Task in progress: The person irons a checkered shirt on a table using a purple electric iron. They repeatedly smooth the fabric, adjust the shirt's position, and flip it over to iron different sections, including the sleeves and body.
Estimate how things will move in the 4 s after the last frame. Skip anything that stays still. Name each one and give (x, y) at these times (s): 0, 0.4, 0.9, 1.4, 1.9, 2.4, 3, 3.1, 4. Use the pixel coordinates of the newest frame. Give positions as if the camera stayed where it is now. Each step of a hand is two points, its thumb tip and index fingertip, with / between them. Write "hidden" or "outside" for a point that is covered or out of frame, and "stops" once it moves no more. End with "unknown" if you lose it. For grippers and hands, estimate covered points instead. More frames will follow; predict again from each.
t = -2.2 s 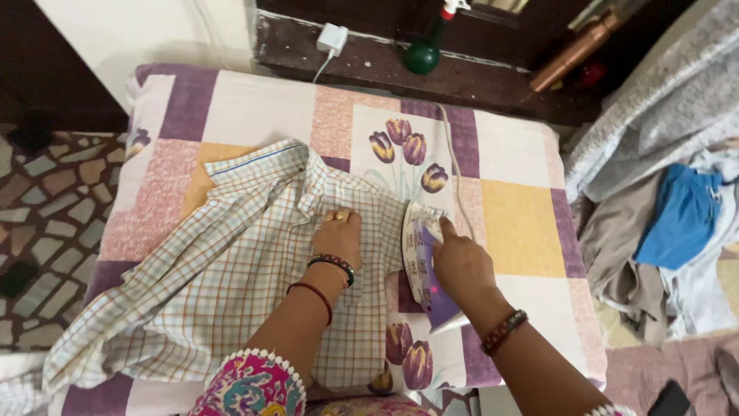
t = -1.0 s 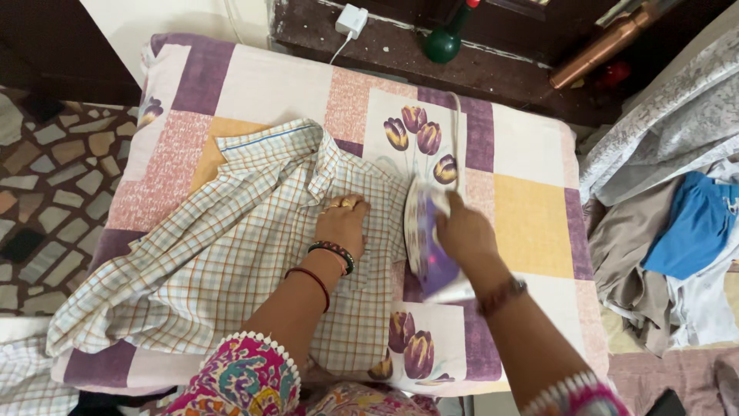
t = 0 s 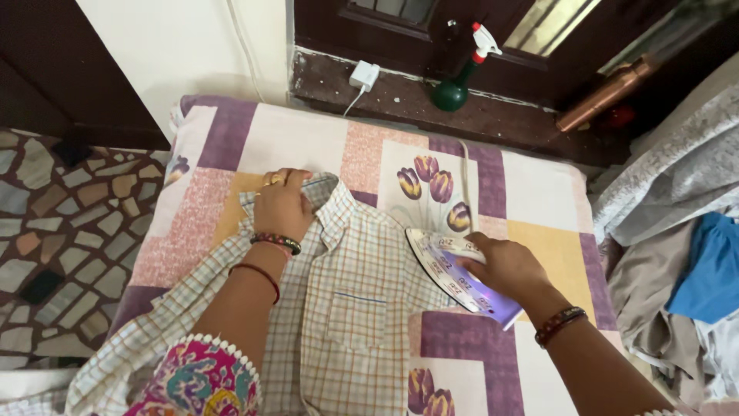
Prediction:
purple and white electric iron: (460, 275) (396, 220) (494, 245) (557, 191) stops
white checkered short-sleeved shirt: (312, 300) (313, 296) (308, 301) (291, 307) (301, 315) (418, 178) (377, 155) (365, 168) (307, 208)
left hand: (302, 196)/(308, 176) (311, 198)/(314, 178) (363, 229)/(365, 216) (418, 310)/(424, 287) (450, 212)/(438, 197) outside (65, 120)/(88, 88) (90, 168)/(96, 150) (339, 279)/(334, 280)
right hand: (458, 260)/(468, 236) (395, 210)/(403, 188) (496, 231)/(504, 210) (543, 212)/(552, 203) (475, 247)/(478, 227) (459, 187)/(458, 186) (514, 208)/(519, 186) (460, 241)/(458, 226) (427, 207)/(431, 208)

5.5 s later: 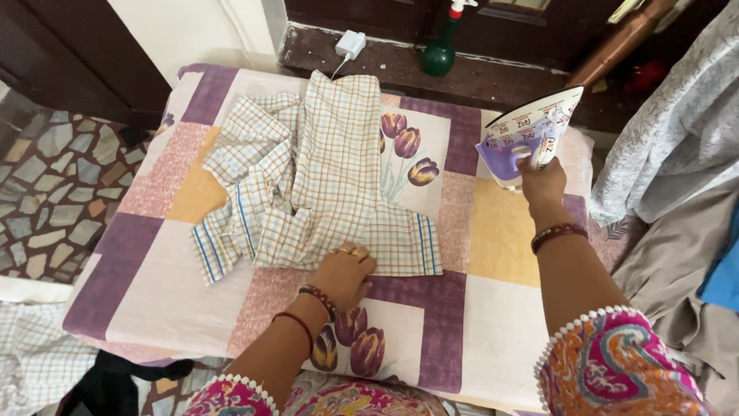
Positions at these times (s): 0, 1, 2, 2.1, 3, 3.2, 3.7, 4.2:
purple and white electric iron: (527, 139) (402, 227) (390, 251) (377, 247) (428, 247) (395, 244) (465, 217) (524, 139)
white checkered short-sleeved shirt: (318, 191) (318, 191) (304, 175) (303, 177) (308, 174) (311, 179) stops
left hand: (369, 284)/(370, 270) (364, 282)/(361, 274) (262, 253)/(263, 246) (262, 249)/(264, 241) (251, 259)/(257, 256) (257, 231)/(263, 217) (367, 265)/(372, 257) (372, 281)/(384, 262)
right hand: (515, 161)/(532, 158) (397, 216)/(414, 205) (389, 248)/(396, 227) (380, 245)/(388, 224) (433, 254)/(443, 231) (398, 243)/(411, 225) (461, 202)/(484, 191) (507, 172)/(523, 161)

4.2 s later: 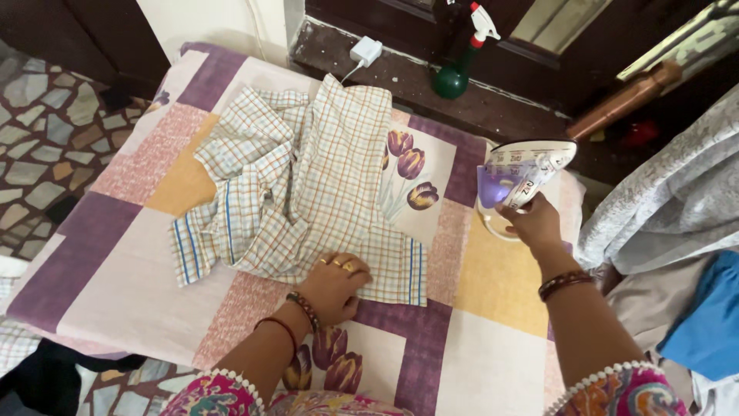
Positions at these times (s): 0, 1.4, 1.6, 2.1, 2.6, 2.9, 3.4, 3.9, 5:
purple and white electric iron: (520, 176) (532, 162) (532, 162) (532, 162) (466, 188) (421, 230) (410, 244) (407, 240) (559, 174)
white checkered short-sleeved shirt: (306, 191) (256, 191) (319, 257) (329, 268) (324, 277) (322, 279) (322, 279) (321, 278) (288, 240)
left hand: (353, 299)/(367, 282) (180, 37)/(180, 20) (344, 204)/(326, 188) (371, 206)/(357, 199) (369, 208)/(352, 206) (360, 208)/(355, 202) (358, 205)/(356, 199) (356, 205)/(355, 200) (400, 227)/(405, 208)
right hand: (500, 206)/(516, 198) (416, 204)/(412, 216) (440, 238)/(435, 232) (484, 222)/(517, 224) (487, 219)/(505, 211) (435, 241)/(453, 235) (421, 249)/(442, 245) (412, 236)/(433, 232) (544, 199)/(555, 196)

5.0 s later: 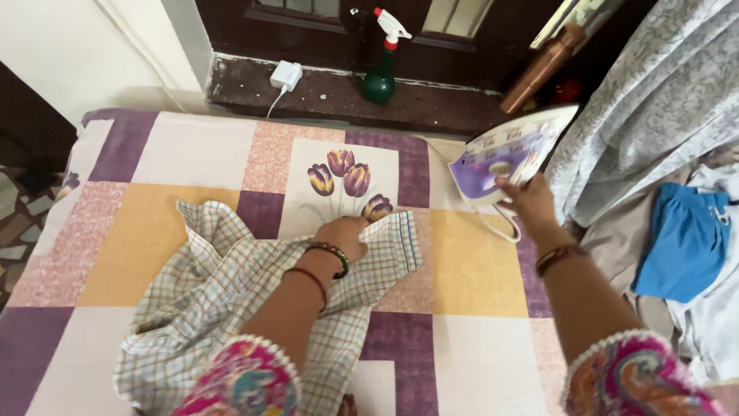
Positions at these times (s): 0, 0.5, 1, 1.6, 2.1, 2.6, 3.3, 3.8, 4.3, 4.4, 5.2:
purple and white electric iron: (506, 157) (458, 189) (452, 189) stops
white checkered short-sleeved shirt: (254, 295) (253, 317) (261, 323) (255, 368) (168, 401) (199, 381) (294, 323) (292, 307) (292, 330) (300, 332) (294, 322)
left hand: (366, 248)/(366, 226) (285, 348)/(287, 341) (276, 230)/(246, 223) (302, 356)/(295, 318) (37, 376)/(48, 348) outside (150, 265)/(150, 251) (172, 241)/(149, 218) (254, 309)/(269, 293) (244, 318)/(262, 312) (285, 229)/(281, 224)
right hand: (499, 181)/(508, 174) (458, 220)/(476, 200) (323, 321)/(321, 285) (313, 358)/(286, 291) (123, 391)/(129, 358) (561, 395)/(550, 367) (429, 241)/(430, 233) (383, 212)/(400, 200) (396, 275)/(409, 279) (411, 274)/(423, 282) (361, 216)/(363, 202)

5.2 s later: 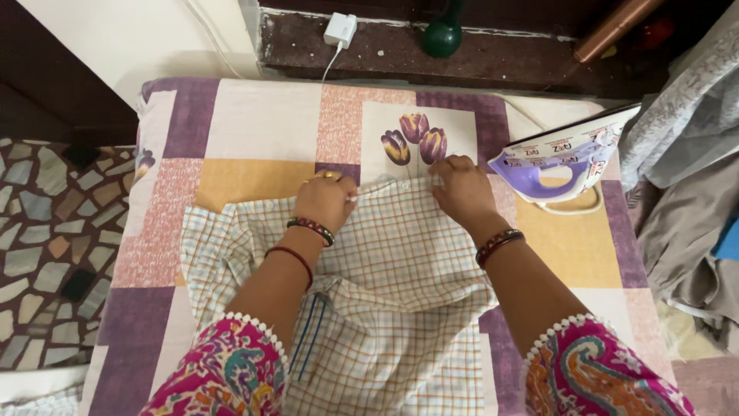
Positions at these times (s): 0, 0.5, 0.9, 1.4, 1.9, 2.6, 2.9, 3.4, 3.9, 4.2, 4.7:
purple and white electric iron: (560, 159) (560, 159) (560, 159) (552, 136) (418, 261) (335, 281) (365, 268) (290, 295) (259, 285) (258, 268) (365, 245)
white checkered short-sleeved shirt: (358, 295) (357, 287) (354, 289) (354, 302) (354, 302) (347, 306) (345, 296) (347, 304) (350, 290) (350, 283) (355, 297)
left hand: (353, 203)/(350, 198) (352, 188)/(347, 179) (350, 190)/(342, 181) (326, 230)/(322, 208) (317, 313)/(329, 301) (274, 302)/(251, 315) (246, 274)/(214, 268) (230, 270)/(206, 251) (216, 236)/(187, 232) (212, 213)/(193, 208) (286, 252)/(282, 231)
right hand: (432, 189)/(433, 174) (439, 174)/(442, 155) (446, 215)/(471, 182) (544, 167)/(561, 155) (431, 250)/(442, 221) (359, 269)/(373, 238) (405, 255)/(414, 219) (346, 270)/(331, 237) (303, 261)/(288, 228) (303, 242)/(295, 209) (391, 217)/(393, 183)

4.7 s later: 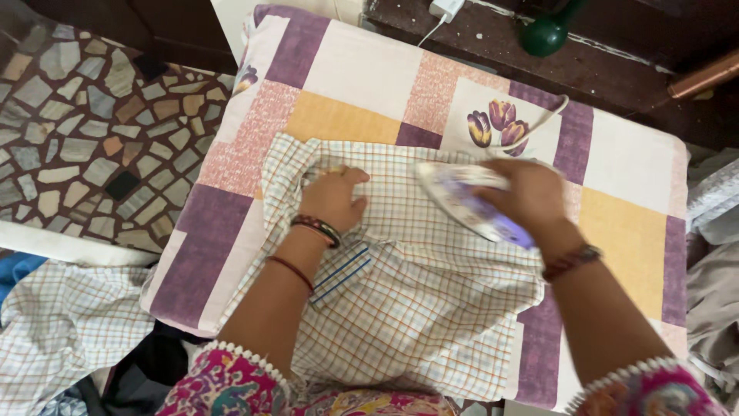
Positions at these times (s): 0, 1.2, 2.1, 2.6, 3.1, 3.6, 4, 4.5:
purple and white electric iron: (476, 203) (539, 215) (518, 249) (470, 207) (429, 198) (396, 205) (419, 220) (600, 216)
white checkered short-sleeved shirt: (393, 260) (393, 260) (393, 260) (393, 260) (393, 260) (391, 277) (395, 266) (408, 265)
left hand: (362, 200)/(363, 179) (396, 210)/(408, 169) (394, 211)/(410, 164) (388, 212)/(399, 162) (353, 177)/(363, 150) (316, 157)/(301, 136) (312, 151)/(306, 133) (350, 186)/(356, 165)
right hand: (475, 194)/(485, 163) (543, 189)/(565, 179) (528, 218)/(549, 223) (480, 172)/(503, 177) (435, 163)/(459, 169) (398, 178)/(423, 176) (421, 208)/(435, 187) (616, 199)/(632, 181)

